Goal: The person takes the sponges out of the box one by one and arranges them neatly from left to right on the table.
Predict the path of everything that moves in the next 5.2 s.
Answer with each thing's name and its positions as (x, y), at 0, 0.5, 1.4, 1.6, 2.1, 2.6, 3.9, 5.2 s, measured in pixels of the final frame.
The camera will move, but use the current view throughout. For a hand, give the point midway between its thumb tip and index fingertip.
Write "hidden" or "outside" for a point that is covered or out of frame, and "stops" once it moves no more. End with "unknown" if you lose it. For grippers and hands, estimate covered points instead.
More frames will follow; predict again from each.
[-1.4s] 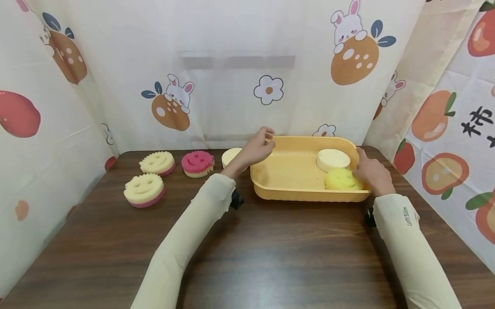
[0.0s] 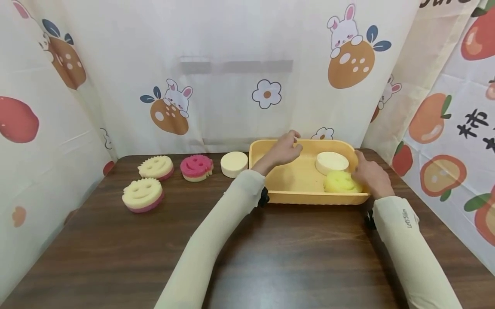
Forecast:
left hand: (302, 140) (307, 140) (321, 133) (322, 134) (329, 133) (330, 135) (333, 150) (329, 156)

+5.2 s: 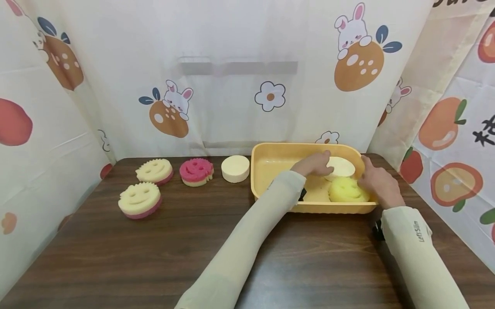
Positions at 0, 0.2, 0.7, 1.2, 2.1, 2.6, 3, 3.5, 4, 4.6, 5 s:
plain cream round sponge: (338, 168) (338, 168) (338, 168) (339, 168) (341, 167) (341, 166) (341, 166) (342, 164) (341, 161) (339, 161) (338, 157)

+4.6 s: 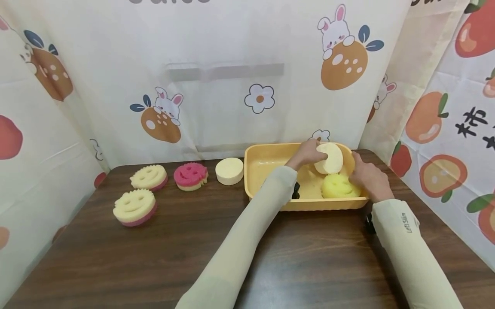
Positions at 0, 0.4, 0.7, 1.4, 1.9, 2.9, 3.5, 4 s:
plain cream round sponge: (329, 159) (328, 155) (328, 150) (322, 143) (311, 142) (298, 141) (287, 142) (276, 145)
left hand: (323, 156) (323, 152) (323, 146) (318, 137) (306, 130) (294, 126) (284, 127) (275, 129)

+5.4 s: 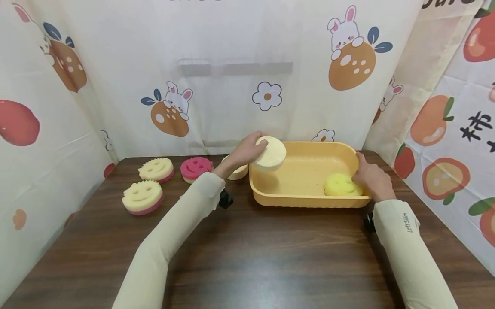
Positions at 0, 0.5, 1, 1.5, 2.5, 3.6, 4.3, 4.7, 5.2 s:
plain cream round sponge: (269, 154) (259, 160) (248, 165) (240, 170) (228, 179) (210, 191) (202, 195) (197, 197) (195, 199)
left hand: (268, 139) (257, 144) (246, 149) (237, 154) (223, 163) (209, 174) (200, 179) (195, 182) (194, 183)

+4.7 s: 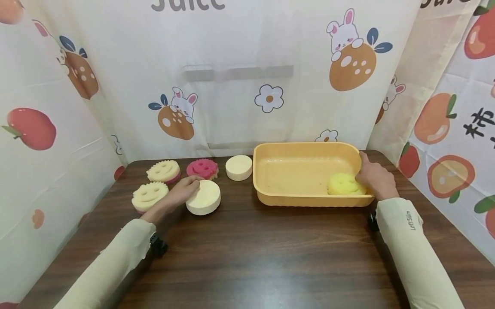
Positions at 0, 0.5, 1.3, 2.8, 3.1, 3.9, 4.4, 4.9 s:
left hand: (201, 182) (199, 183) (195, 183) (195, 182) (195, 179) (201, 174) (209, 172) (218, 166)

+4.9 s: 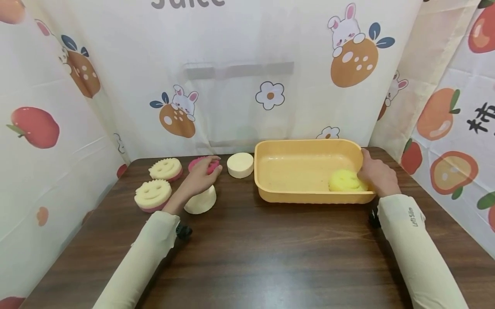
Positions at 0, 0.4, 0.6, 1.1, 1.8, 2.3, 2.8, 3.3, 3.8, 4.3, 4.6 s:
left hand: (220, 164) (227, 159) (227, 158) (234, 158) (244, 158) (251, 157) (260, 156) (267, 157) (274, 157) (286, 159) (292, 162)

